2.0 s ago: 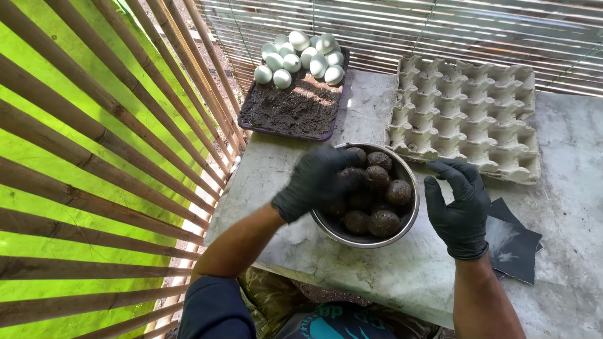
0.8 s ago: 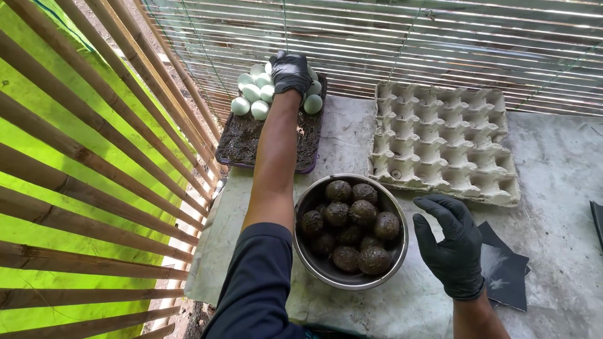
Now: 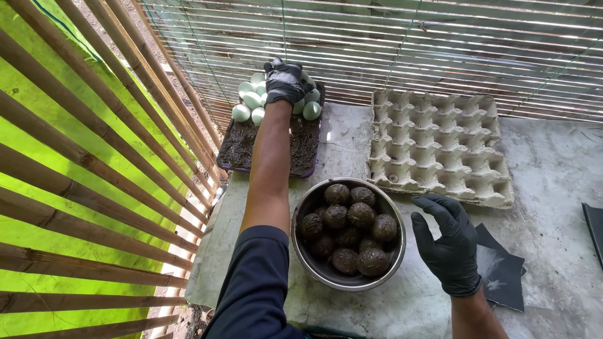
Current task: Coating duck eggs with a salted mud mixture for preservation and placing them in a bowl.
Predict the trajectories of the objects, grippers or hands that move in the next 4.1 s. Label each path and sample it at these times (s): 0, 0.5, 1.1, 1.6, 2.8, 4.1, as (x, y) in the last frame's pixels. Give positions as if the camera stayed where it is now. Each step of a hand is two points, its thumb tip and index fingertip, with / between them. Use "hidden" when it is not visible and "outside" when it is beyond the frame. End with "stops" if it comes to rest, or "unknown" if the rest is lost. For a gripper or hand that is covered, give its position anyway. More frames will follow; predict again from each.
duck egg: hidden (301, 73) (278, 149) (281, 152) (291, 156) (299, 165)
left hand: (312, 89)/(300, 80) (307, 82)/(299, 74) (286, 145)/(274, 144) (284, 148)/(283, 143) (301, 148)/(283, 150) (305, 170)/(299, 165)

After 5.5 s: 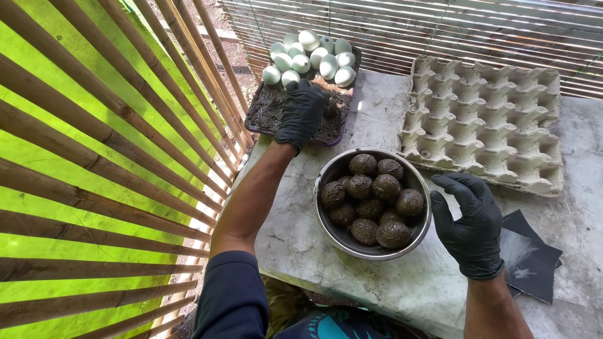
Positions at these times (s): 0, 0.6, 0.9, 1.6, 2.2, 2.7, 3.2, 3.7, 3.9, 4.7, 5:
duck egg: (329, 108) (322, 113) (325, 111) (310, 119) (307, 119) (310, 117) (309, 116) (312, 111) (312, 109) (317, 101) (314, 98)
left hand: (308, 103)/(315, 104) (310, 105)/(318, 105) (324, 112)/(324, 113) (307, 114)/(318, 109) (275, 103)/(283, 110) (318, 129)/(307, 123) (314, 124)/(305, 114) (309, 120)/(302, 115) (304, 103)/(305, 108) (302, 95)/(306, 97) (303, 106)/(314, 89)

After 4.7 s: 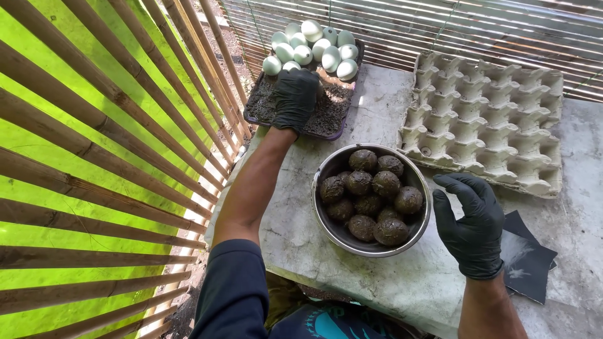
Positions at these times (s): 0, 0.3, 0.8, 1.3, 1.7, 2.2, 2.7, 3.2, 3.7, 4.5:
duck egg: (318, 93) (316, 90) (318, 90) (326, 87) (320, 98) (316, 94) (321, 99) (329, 106) (331, 110) (337, 90)
left hand: (304, 86)/(308, 89) (304, 98)/(316, 81) (323, 85)/(319, 77) (338, 98)/(326, 92) (322, 96)/(324, 94) (311, 82)/(311, 83) (307, 89)/(316, 90) (318, 104)/(314, 103) (339, 103)/(337, 93) (339, 91)/(337, 87)

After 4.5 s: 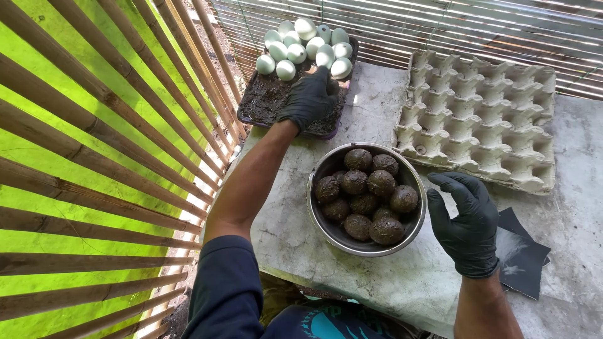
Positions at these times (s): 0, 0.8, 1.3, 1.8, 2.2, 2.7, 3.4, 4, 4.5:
duck egg: (332, 89) (310, 104) (315, 103) (356, 200) (362, 209) (359, 208) stops
left hand: (334, 90)/(331, 85) (305, 103)/(303, 111) (313, 108)/(320, 99) (361, 221)/(357, 189) (367, 213)/(358, 205) (353, 232)/(365, 201) (275, 64)/(275, 48) (311, 17)/outside (309, 20)/outside

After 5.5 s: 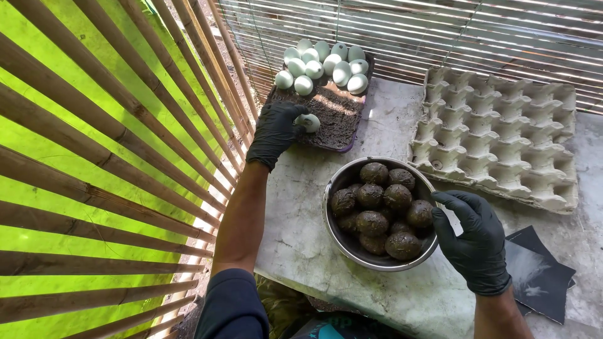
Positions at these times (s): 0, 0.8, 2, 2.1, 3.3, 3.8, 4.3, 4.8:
duck egg: (308, 122) (320, 116) (335, 122) (335, 123) (338, 131) (328, 115) (329, 115) (330, 121)
left hand: (305, 128)/(308, 111) (328, 110)/(307, 122) (341, 127)/(328, 124) (341, 127)/(328, 126) (336, 139)/(335, 131) (316, 112)/(323, 103) (303, 103)/(303, 108) (317, 120)/(316, 115)

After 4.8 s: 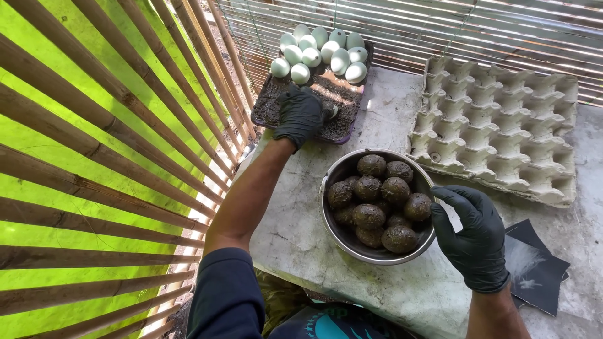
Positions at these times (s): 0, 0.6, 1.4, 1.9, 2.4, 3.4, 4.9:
duck egg: (328, 110) (331, 115) (327, 103) (326, 104) (330, 108) (310, 114) (307, 111)
left hand: (314, 110)/(314, 104) (335, 113)/(323, 109) (322, 99)/(321, 81) (313, 99)/(310, 106) (317, 93)/(317, 99) (309, 113)/(305, 114) (304, 103)/(299, 99)

